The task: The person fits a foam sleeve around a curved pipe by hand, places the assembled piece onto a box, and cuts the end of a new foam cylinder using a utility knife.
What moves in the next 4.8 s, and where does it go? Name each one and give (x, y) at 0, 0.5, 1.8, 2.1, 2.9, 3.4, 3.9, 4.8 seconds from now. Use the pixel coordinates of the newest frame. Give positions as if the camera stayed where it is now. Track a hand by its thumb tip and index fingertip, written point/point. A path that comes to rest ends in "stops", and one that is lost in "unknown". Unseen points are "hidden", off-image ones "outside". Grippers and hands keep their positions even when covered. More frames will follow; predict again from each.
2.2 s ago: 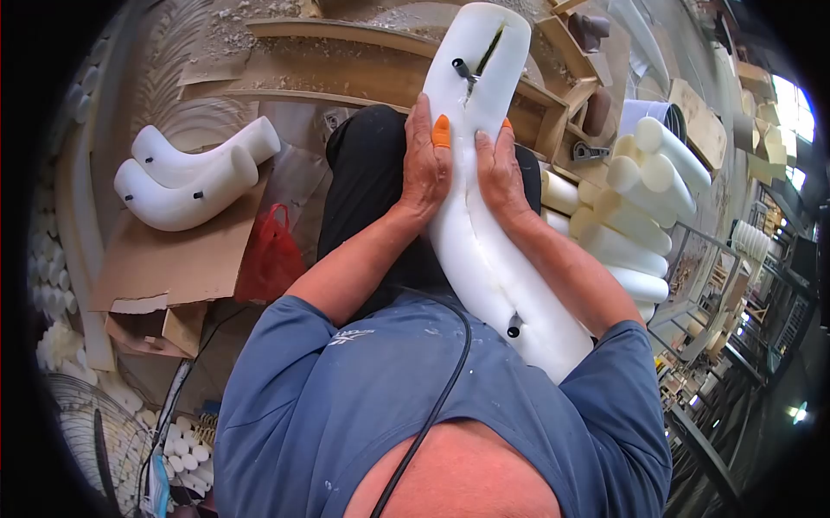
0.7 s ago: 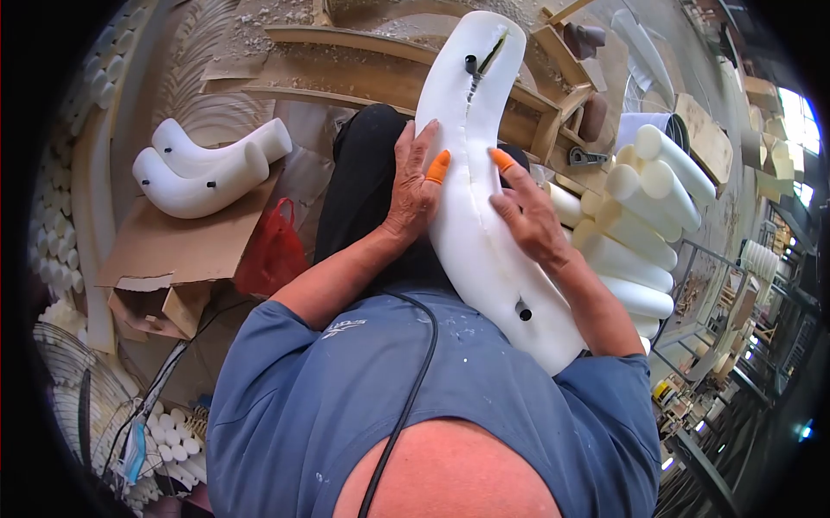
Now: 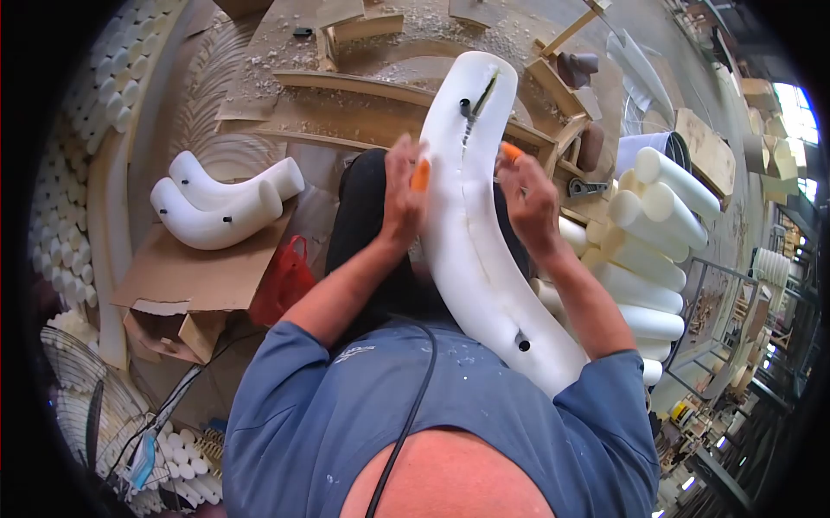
white foam sleeve on curved pipe: (468, 233) (465, 226) (444, 230) (443, 218) (443, 207) (444, 203) stops
left hand: (429, 165)/(421, 137) (447, 143)/(448, 117) (410, 112)/(424, 94) (416, 113)/(429, 98) (436, 95)/(449, 86) (435, 98)/(449, 87) (420, 83)/(439, 106) (438, 88)/(448, 79)
right hand: (498, 179)/(501, 154) (473, 151)/(476, 128) (449, 135)/(454, 118) (449, 137)/(455, 120) (451, 135)/(460, 121) (450, 129)/(452, 123) (450, 128)/(459, 120) (456, 108)/(465, 91)

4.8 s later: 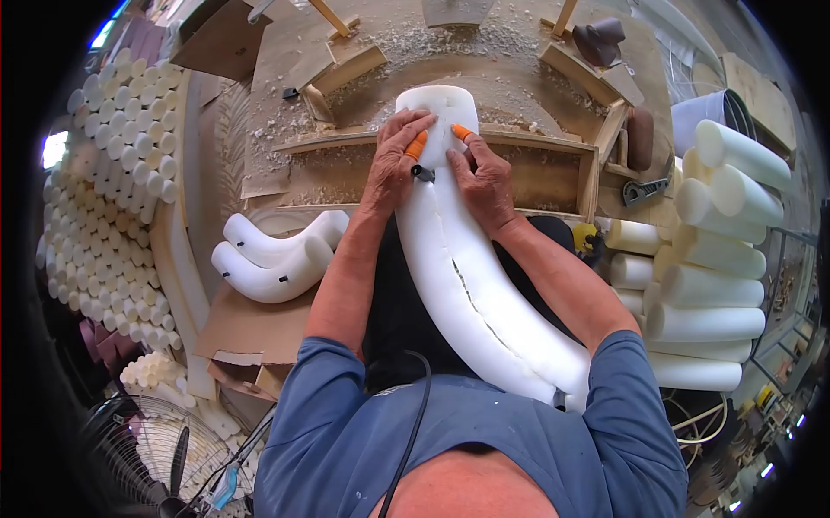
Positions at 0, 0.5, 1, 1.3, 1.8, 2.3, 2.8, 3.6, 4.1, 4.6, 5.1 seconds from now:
white foam sleeve on curved pipe: (456, 268) (456, 265) (456, 262) (454, 260) (453, 256) (452, 254) (453, 251) (454, 245) (455, 246) (460, 247) (462, 246)
left hand: (422, 137)/(433, 119) (425, 111)/(433, 95) (426, 105)/(433, 95) (426, 94)/(431, 87) (429, 81)/(428, 84) (444, 85)/(436, 84) (445, 90)/(441, 91) (444, 92)/(439, 97) (443, 91)/(439, 93) (444, 91)/(439, 93) (440, 74)/(439, 78)
right hand: (450, 154)/(456, 129) (447, 144)/(453, 111) (452, 126)/(450, 107) (461, 118)/(457, 103) (457, 98)/(461, 95) (455, 95)/(465, 93) (452, 113)/(457, 108) (449, 119)/(448, 111) (456, 136)/(449, 124) (455, 158)/(441, 144) (464, 151)/(449, 130)

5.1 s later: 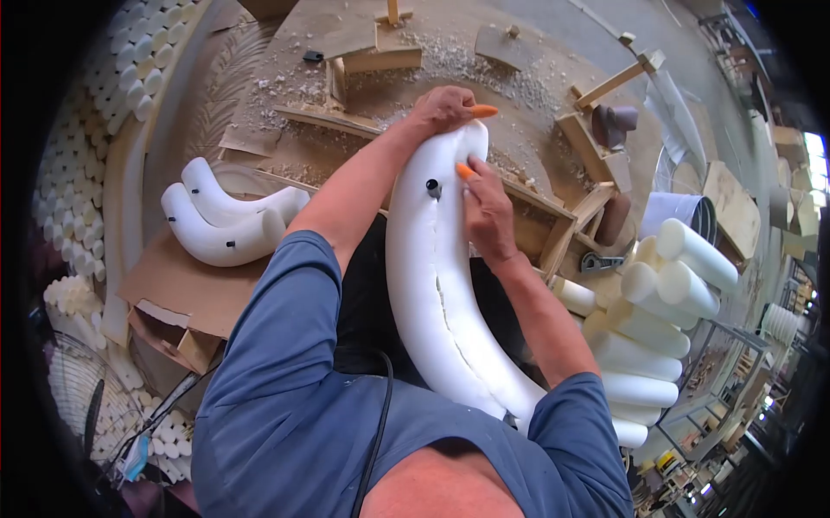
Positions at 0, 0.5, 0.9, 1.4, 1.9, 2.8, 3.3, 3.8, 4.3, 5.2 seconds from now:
white foam sleeve on curved pipe: (437, 272) (439, 297) (436, 293) (437, 293) (431, 302) (435, 297) (436, 306) (433, 284) (428, 275) (425, 287)
left hand: (472, 105)/(469, 107) (416, 157)/(410, 139) (415, 165)/(406, 138) (420, 162)/(411, 140) (418, 164)/(409, 140) (420, 160)/(412, 140) (407, 226)/(393, 190) (421, 186)/(411, 144) (428, 181)/(407, 147) (419, 200)/(404, 165)
right hand: (474, 188)/(468, 165) (477, 191)/(483, 176) (457, 173)/(482, 177) (459, 183)/(479, 176) (435, 212)/(438, 206) (440, 200)/(450, 193) (456, 228)/(476, 209) (457, 190)/(480, 185) (444, 180)/(484, 180) (437, 208)/(470, 196)

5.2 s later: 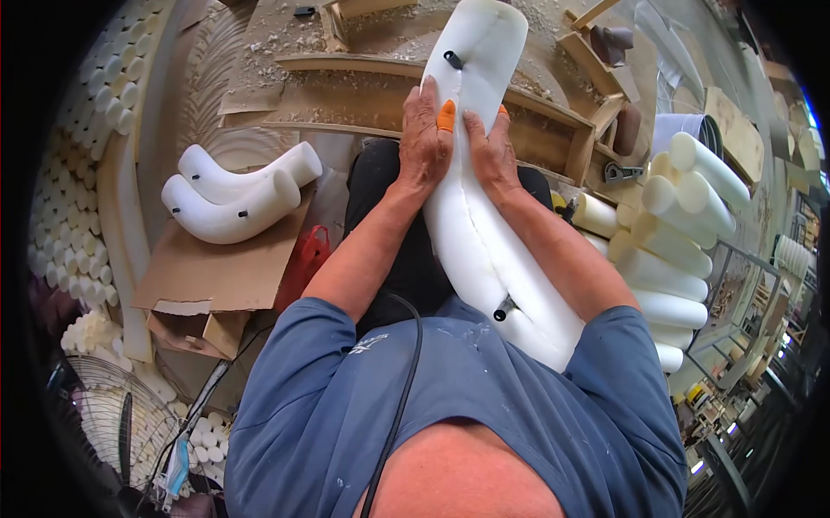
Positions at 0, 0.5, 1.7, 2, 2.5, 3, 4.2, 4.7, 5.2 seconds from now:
white foam sleeve on curved pipe: (464, 197) (469, 155) (461, 153) (466, 159) (466, 128) (468, 122) (464, 130) (483, 126) (490, 120)
left hand: (448, 107)/(425, 80) (428, 100)/(431, 82) (445, 118)/(421, 90) (434, 109)/(428, 91) (442, 131)/(423, 92) (452, 113)/(429, 86) (456, 167)/(444, 136) (461, 149)/(424, 117) (466, 152)/(430, 117)
right hand: (467, 114)/(494, 105) (490, 60)/(515, 64) (472, 125)/(491, 116) (483, 131)/(504, 124) (492, 127)/(505, 123) (485, 120)/(504, 114) (493, 161)/(496, 147) (503, 165)/(487, 154) (493, 162)/(505, 145)

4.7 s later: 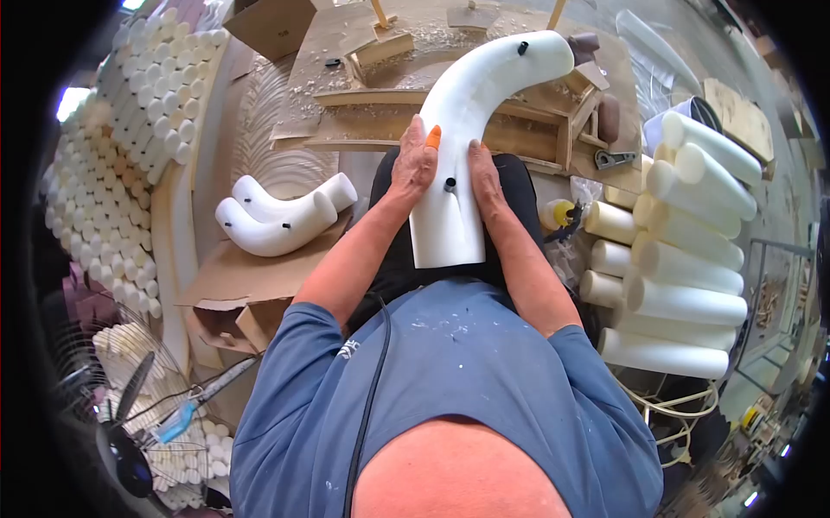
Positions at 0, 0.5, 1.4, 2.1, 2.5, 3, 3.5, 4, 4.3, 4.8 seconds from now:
white foam sleeve on curved pipe: (455, 117) (462, 113) (482, 124) (483, 119) (480, 118) (486, 117) (480, 117) (487, 122) (488, 117) (476, 109)
left hand: (437, 130)/(414, 118) (444, 135)/(418, 117) (451, 201)/(448, 171) (459, 205)/(461, 183) (458, 199)/(456, 179) (457, 199)/(455, 179) (459, 193)/(456, 178) (465, 226)/(453, 193) (463, 220)/(452, 188) (440, 123)/(436, 114)
right hand: (474, 141)/(469, 143) (466, 141)/(481, 134) (482, 168)/(496, 153) (470, 200)/(474, 189) (469, 192)/(470, 183) (480, 195)/(481, 188) (471, 188)/(472, 181) (484, 225)/(485, 220) (482, 218)/(476, 213) (485, 150)/(490, 148)

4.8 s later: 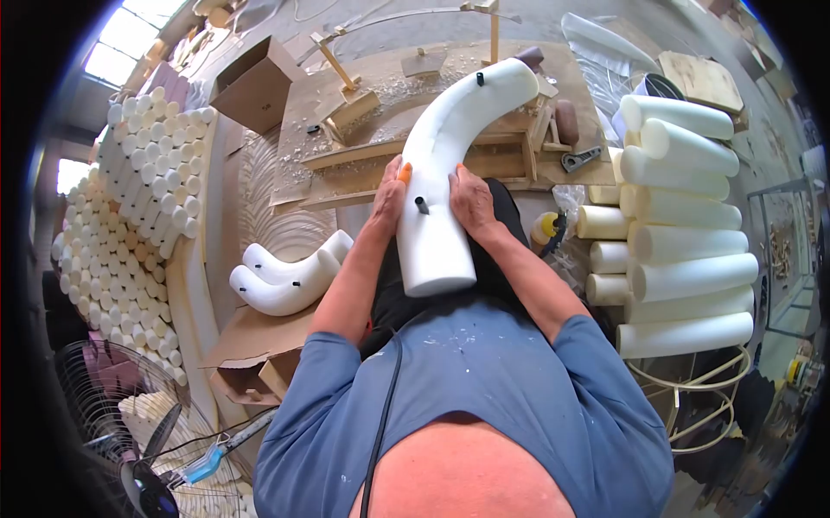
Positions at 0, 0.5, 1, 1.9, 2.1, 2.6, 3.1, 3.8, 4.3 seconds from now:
white foam sleeve on curved pipe: (434, 145) (420, 160) (427, 160) (430, 153) (433, 149) (432, 148) (426, 156) (422, 159) (418, 165)
left hand: (406, 164)/(404, 157) (393, 134)/(395, 124) (419, 139)/(417, 125) (429, 98)/(436, 94) (439, 96)/(444, 87) (435, 89)/(447, 88) (424, 104)/(436, 99) (417, 133)/(420, 124) (407, 151)/(412, 141)
right hand: (449, 178)/(455, 176) (445, 148)/(447, 137) (436, 146)/(437, 131) (450, 116)/(454, 103) (464, 108)/(470, 97) (460, 105)/(463, 93) (448, 117)/(454, 101) (433, 136)/(442, 115) (431, 150)/(436, 130)

